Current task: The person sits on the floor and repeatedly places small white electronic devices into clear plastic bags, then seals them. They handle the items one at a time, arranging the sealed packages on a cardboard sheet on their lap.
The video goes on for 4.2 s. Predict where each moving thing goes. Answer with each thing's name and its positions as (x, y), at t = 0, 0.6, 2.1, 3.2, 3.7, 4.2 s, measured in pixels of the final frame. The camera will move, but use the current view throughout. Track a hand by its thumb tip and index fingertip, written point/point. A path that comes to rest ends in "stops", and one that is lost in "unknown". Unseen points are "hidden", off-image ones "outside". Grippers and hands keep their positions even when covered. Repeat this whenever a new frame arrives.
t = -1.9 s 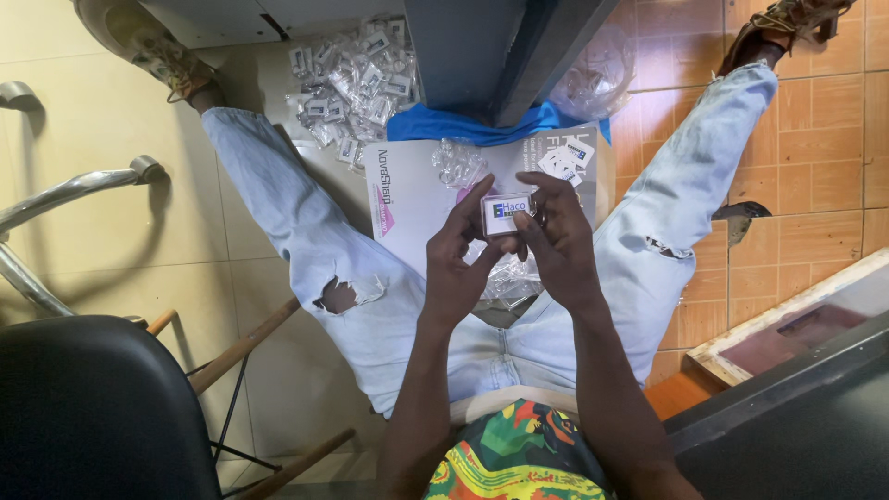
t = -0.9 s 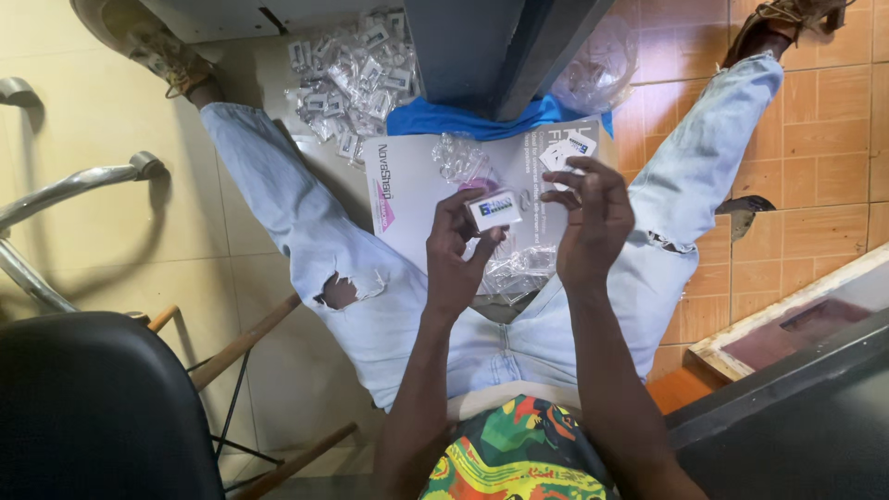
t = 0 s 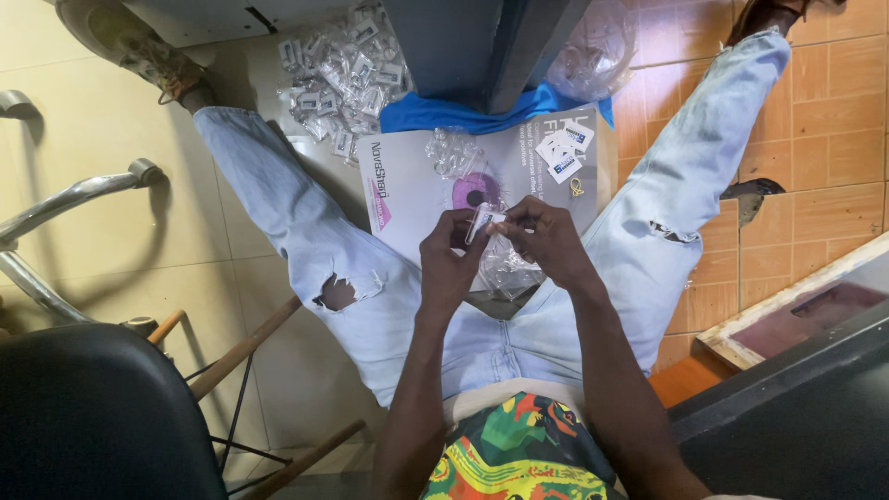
clear plastic keychain with white logo insert: (481, 224) (465, 215) (502, 234) (506, 249) (501, 250) (494, 241)
left hand: (493, 226)/(477, 217) (449, 215)/(451, 229) (494, 236)/(494, 235) (496, 245)/(494, 240) (486, 241)/(493, 244) (477, 231)/(479, 243)
right hand: (498, 227)/(503, 226) (474, 225)/(470, 228) (510, 228)/(503, 229) stops

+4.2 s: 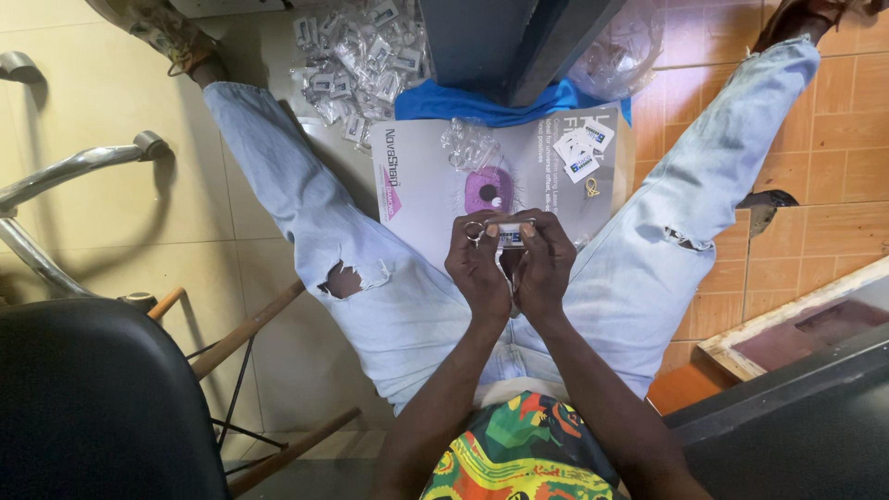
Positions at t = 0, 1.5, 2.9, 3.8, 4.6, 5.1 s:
clear plastic keychain with white logo insert: (510, 233) (513, 232) (507, 228) (481, 212) (485, 210) (490, 215)
left hand: (494, 222)/(495, 235) (504, 232)/(500, 225) (502, 238)/(489, 221) (469, 217)/(471, 205) (472, 218)/(473, 204) (472, 217)/(479, 206)
right hand: (527, 224)/(514, 225) (527, 215)/(518, 222) (515, 219)/(515, 209) (519, 208)/(517, 209) (500, 225)/(509, 196) (498, 225)/(500, 203)

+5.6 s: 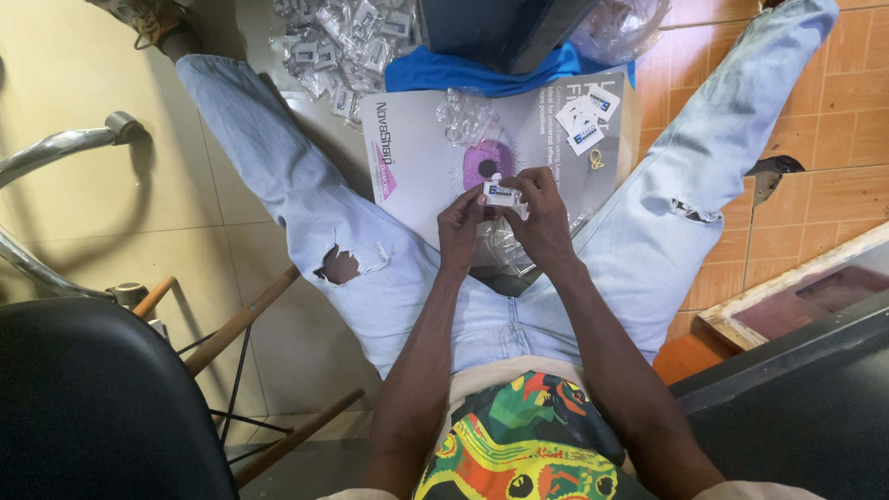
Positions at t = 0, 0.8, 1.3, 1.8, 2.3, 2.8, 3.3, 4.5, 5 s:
right hand: (499, 206)/(502, 183) (495, 206)/(499, 182) (497, 205)/(501, 183) (496, 203)/(509, 173) (514, 192)/(511, 182) (505, 197)/(508, 181) (510, 194)/(510, 190) (509, 190)/(505, 197) (491, 201)/(498, 190)

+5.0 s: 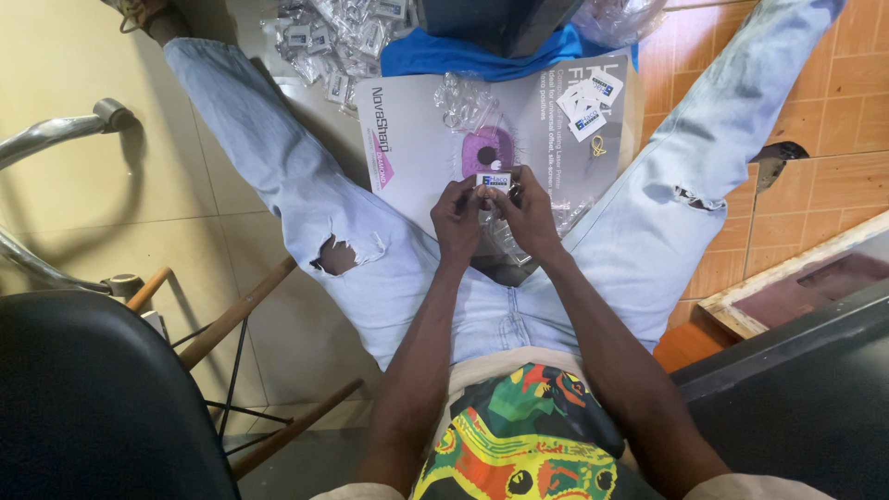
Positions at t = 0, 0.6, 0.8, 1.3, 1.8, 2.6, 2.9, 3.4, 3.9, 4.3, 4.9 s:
right hand: (488, 190)/(496, 178) (491, 191)/(500, 184) (490, 191)/(500, 184) (507, 180)/(499, 175) (516, 175)/(506, 176) (494, 196)/(498, 165) (500, 197)/(500, 174) (535, 167)/(525, 168) (510, 190)/(496, 171) (500, 196)/(500, 172) (497, 199)/(501, 176)

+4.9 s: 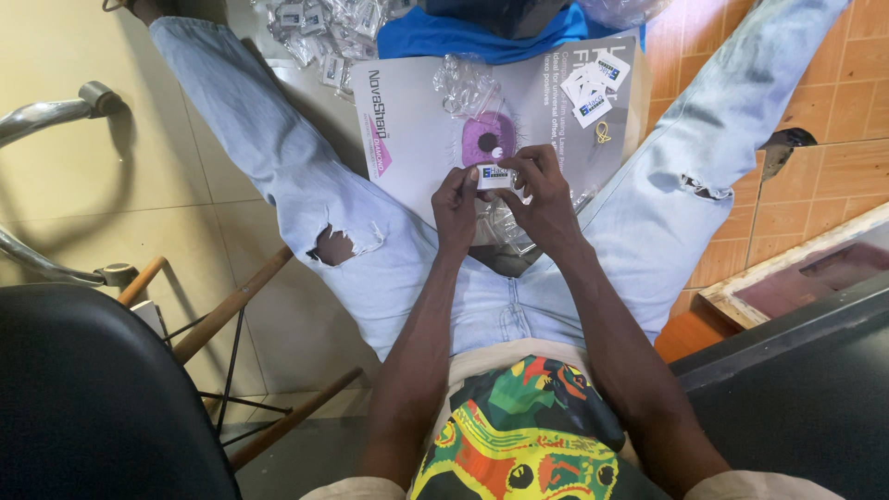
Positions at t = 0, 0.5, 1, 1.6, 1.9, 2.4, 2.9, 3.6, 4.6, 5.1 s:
left hand: (475, 169)/(486, 172) (481, 173)/(488, 163) (483, 177)/(487, 159) (490, 181)/(494, 156) (487, 179)/(489, 158) (488, 179)/(488, 159) (490, 179)/(490, 160) (492, 178)/(486, 189) (479, 177)/(485, 184) (486, 171)/(493, 181)
right hand: (498, 188)/(502, 165) (502, 184)/(506, 162) (498, 186)/(508, 165) (505, 181)/(511, 158) (505, 179)/(511, 157) (501, 180)/(518, 150) (516, 171)/(515, 170) (501, 180)/(511, 181) (503, 180)/(500, 181) (512, 170)/(515, 165)

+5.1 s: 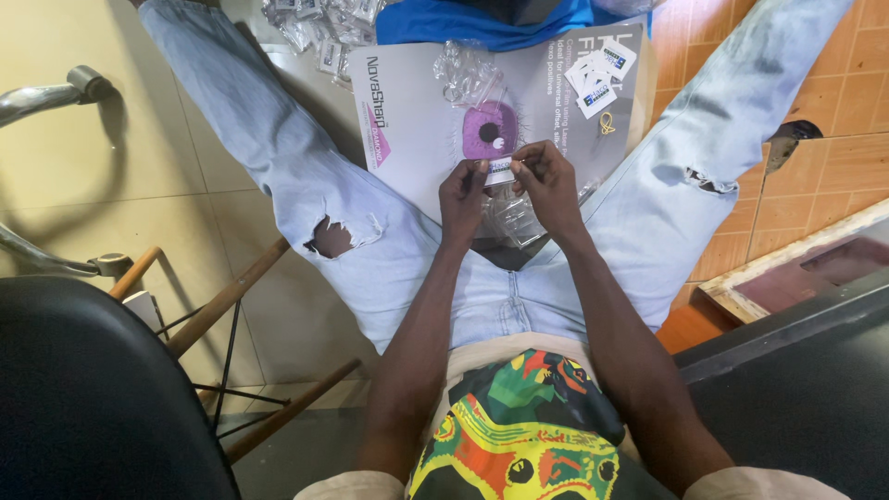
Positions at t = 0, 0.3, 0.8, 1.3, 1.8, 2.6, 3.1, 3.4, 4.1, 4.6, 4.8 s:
left hand: (486, 162)/(492, 172) (494, 168)/(488, 167) (478, 161)/(483, 151) (498, 170)/(492, 155) (496, 167)/(494, 158) (486, 172)/(489, 171) (488, 165)/(490, 160) (493, 167)/(488, 148) (503, 172)/(502, 162) (505, 172)/(507, 171) (497, 172)/(501, 169)
right hand: (512, 161)/(515, 155) (513, 164)/(512, 154) (534, 149)/(528, 141) (515, 162)/(507, 152) (516, 163)/(515, 156) (500, 167)/(500, 178) (512, 160)/(518, 154) (519, 157)/(523, 154) (520, 160)/(521, 161) (510, 160)/(511, 160) (505, 162)/(506, 161)

